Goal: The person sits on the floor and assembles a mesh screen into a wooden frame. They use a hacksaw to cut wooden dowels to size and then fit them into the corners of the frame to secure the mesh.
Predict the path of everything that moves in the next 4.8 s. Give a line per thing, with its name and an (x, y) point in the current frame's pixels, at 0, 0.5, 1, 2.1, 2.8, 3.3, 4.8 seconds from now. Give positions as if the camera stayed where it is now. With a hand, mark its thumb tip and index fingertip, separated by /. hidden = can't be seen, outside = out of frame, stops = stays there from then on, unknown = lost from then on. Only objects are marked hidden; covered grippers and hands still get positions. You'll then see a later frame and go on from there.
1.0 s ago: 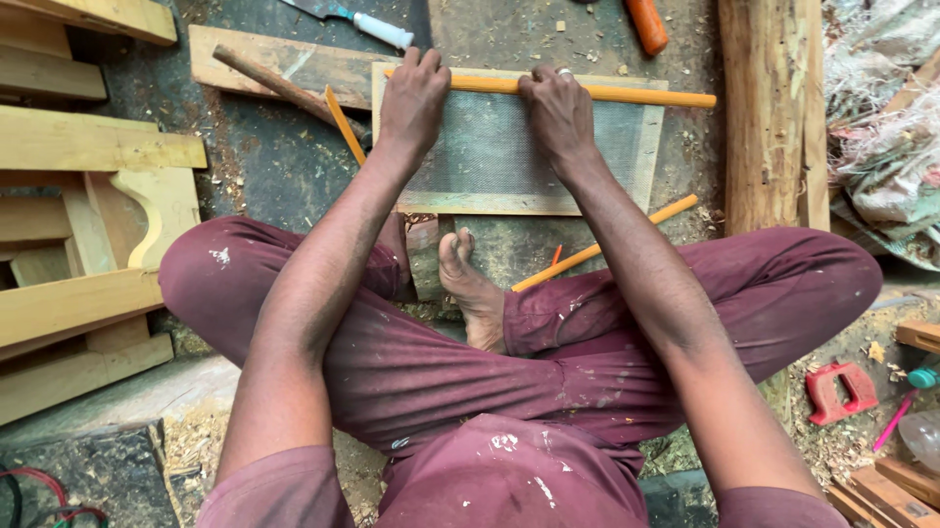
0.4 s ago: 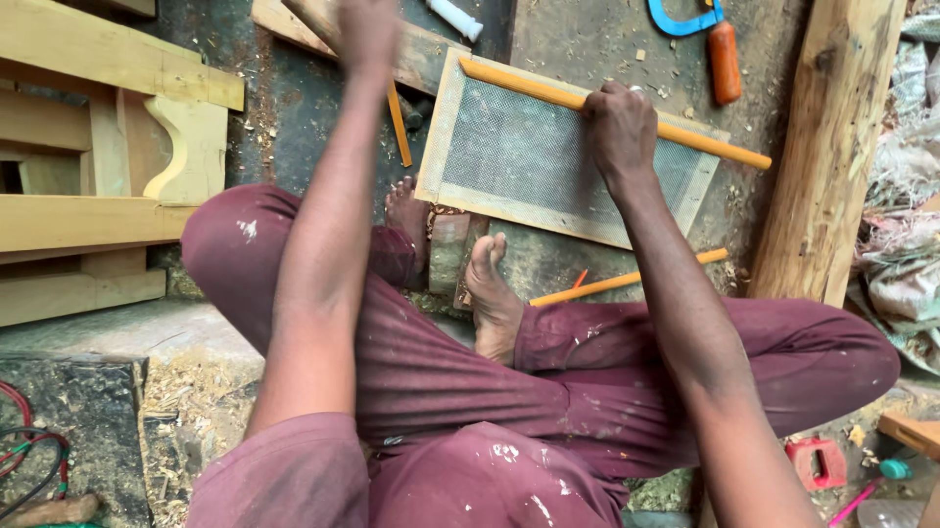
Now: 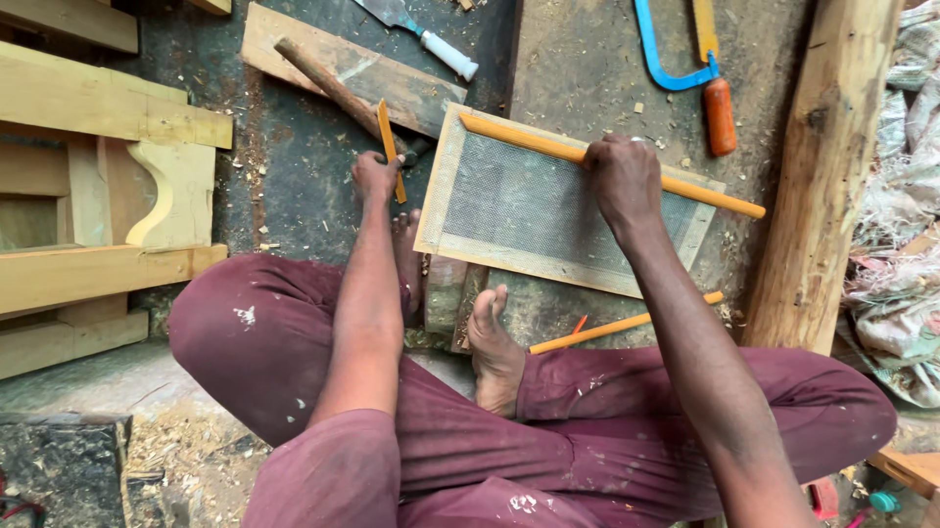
short orange wooden strip: (391, 150) (392, 154) (381, 117) (451, 192) (452, 183) (439, 172) (433, 163)
long orange wooden strip: (613, 163) (605, 148) (614, 167) (612, 180) (614, 177) (603, 173) (570, 194)
left hand: (402, 164)/(381, 161) (412, 158)/(385, 160) (390, 126)/(362, 99) (447, 179)/(439, 171) (450, 166)/(443, 164) (443, 166)/(446, 128) (422, 162)/(417, 117)
right hand: (602, 162)/(590, 164) (586, 150)/(580, 154) (588, 157)/(584, 160) (589, 162)/(578, 169) (594, 166)/(582, 170) (563, 159)/(559, 150) (536, 180)/(505, 157)

